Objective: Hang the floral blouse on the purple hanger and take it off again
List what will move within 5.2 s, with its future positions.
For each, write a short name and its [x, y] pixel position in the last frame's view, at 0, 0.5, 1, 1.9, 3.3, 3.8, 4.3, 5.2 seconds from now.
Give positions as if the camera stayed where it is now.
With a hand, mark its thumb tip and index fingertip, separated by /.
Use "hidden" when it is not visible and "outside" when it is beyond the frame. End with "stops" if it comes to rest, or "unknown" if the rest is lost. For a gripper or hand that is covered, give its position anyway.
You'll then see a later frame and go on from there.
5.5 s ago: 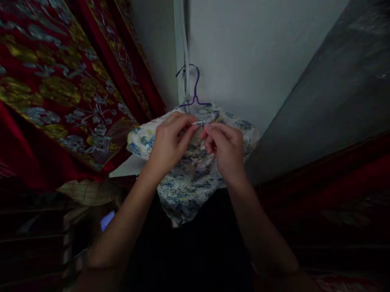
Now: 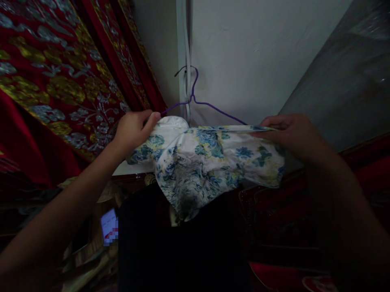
floral blouse: [195, 162] [192, 164] [210, 150] [175, 181] [185, 154] [178, 153] [184, 150] [181, 153]
purple wire hanger: [193, 102] [191, 102] [225, 76] [144, 130] [179, 105] stops
left hand: [158, 116]/[151, 129] [157, 117]/[157, 123] [158, 106]/[164, 103] [141, 134]/[141, 129] [190, 190]/[178, 176] [179, 184]/[179, 184] [189, 194]/[188, 184] [189, 198]/[191, 203]

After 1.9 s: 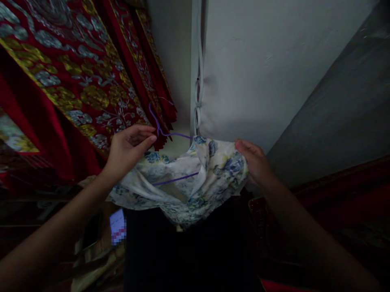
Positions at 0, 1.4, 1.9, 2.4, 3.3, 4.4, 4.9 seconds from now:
floral blouse: [186, 185] [196, 158] [188, 157] [194, 154] [192, 158] [187, 159] [202, 181]
purple wire hanger: [160, 134] [194, 112] stops
left hand: [157, 138]/[156, 133] [201, 194]/[189, 180] [189, 188]/[189, 188] [198, 199]/[197, 188] [199, 203]/[201, 208] unknown
right hand: [233, 143]/[231, 151] [203, 188]/[205, 203] [195, 156]/[199, 168] [207, 186]/[209, 197] [199, 116]/[203, 130] [191, 182]/[194, 195] [212, 198]/[219, 214]

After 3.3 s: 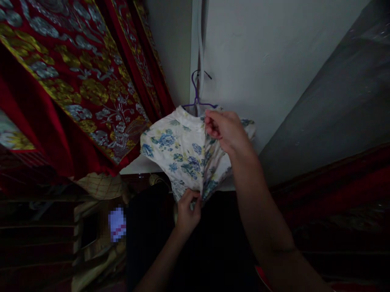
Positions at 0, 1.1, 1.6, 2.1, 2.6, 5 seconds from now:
floral blouse: [192, 152] [187, 154] [202, 176] [217, 205] [204, 178] [207, 145]
purple wire hanger: [197, 101] [197, 101] [197, 101] [197, 101] [197, 101] [178, 93]
right hand: [200, 110]/[203, 125] [191, 176]/[194, 189] [212, 191]/[219, 206] [222, 171]/[200, 180] [211, 144]/[208, 137] [280, 91]/[237, 108]

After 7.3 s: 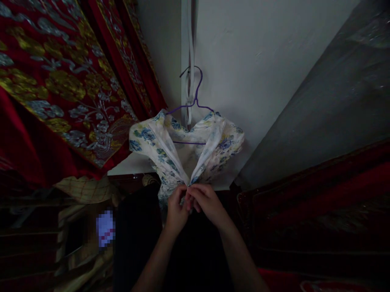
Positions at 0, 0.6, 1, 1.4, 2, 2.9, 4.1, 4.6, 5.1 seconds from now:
floral blouse: [187, 154] [192, 163] [186, 156] [190, 160] [187, 193] [180, 187] [199, 166] [195, 163] [213, 155]
purple wire hanger: [196, 104] [196, 104] [196, 104] [196, 104] [196, 104] [196, 104] [198, 103] [194, 101] [232, 68]
left hand: [191, 194]/[192, 192] [189, 147]/[190, 136] [149, 111]/[152, 118] [145, 169]/[146, 165] [210, 203]/[217, 197] [169, 198]/[165, 204] [159, 118]/[164, 117] [161, 116]/[157, 126] [164, 101]/[164, 98]
right hand: [189, 186]/[188, 197] [197, 128]/[195, 142] [193, 155]/[192, 165] [184, 188]/[184, 200] [215, 172]/[198, 183] [194, 145]/[187, 142] [250, 140]/[249, 137] unknown

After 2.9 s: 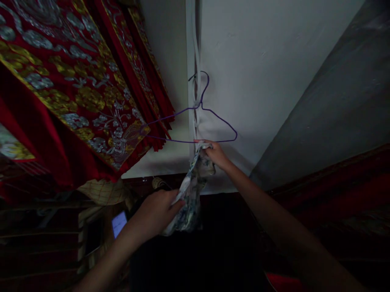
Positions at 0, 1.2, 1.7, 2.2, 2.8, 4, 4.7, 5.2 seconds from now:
floral blouse: [191, 188] [209, 167] [205, 165] [224, 156] [179, 190] [201, 159] [205, 152] [216, 160]
purple wire hanger: [200, 112] [204, 107] [200, 106] [231, 79] [147, 158] [203, 106] stops
left hand: [181, 200]/[177, 205] [168, 122]/[173, 121] [170, 120]/[167, 130] [174, 106]/[174, 104] [158, 159]/[156, 165] [203, 185]/[208, 186] [209, 182]/[198, 184] [198, 120]/[185, 117]
right hand: [202, 147]/[195, 144] [260, 139]/[259, 137] unknown

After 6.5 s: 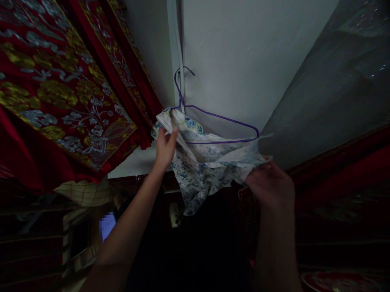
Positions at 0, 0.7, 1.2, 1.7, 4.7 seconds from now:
floral blouse: [207, 161] [170, 192] [194, 203] [183, 176] [171, 165]
purple wire hanger: [183, 105] [183, 105] [183, 105] [183, 105] [202, 107]
left hand: [178, 130]/[173, 132] [175, 189]/[185, 189] [180, 179]/[189, 181] [151, 183]/[153, 186] [152, 149]/[164, 154]
right hand: [268, 159]/[269, 159] [187, 173]/[175, 187] [185, 196]/[183, 193] [202, 143]/[198, 144] [212, 152]/[228, 125]

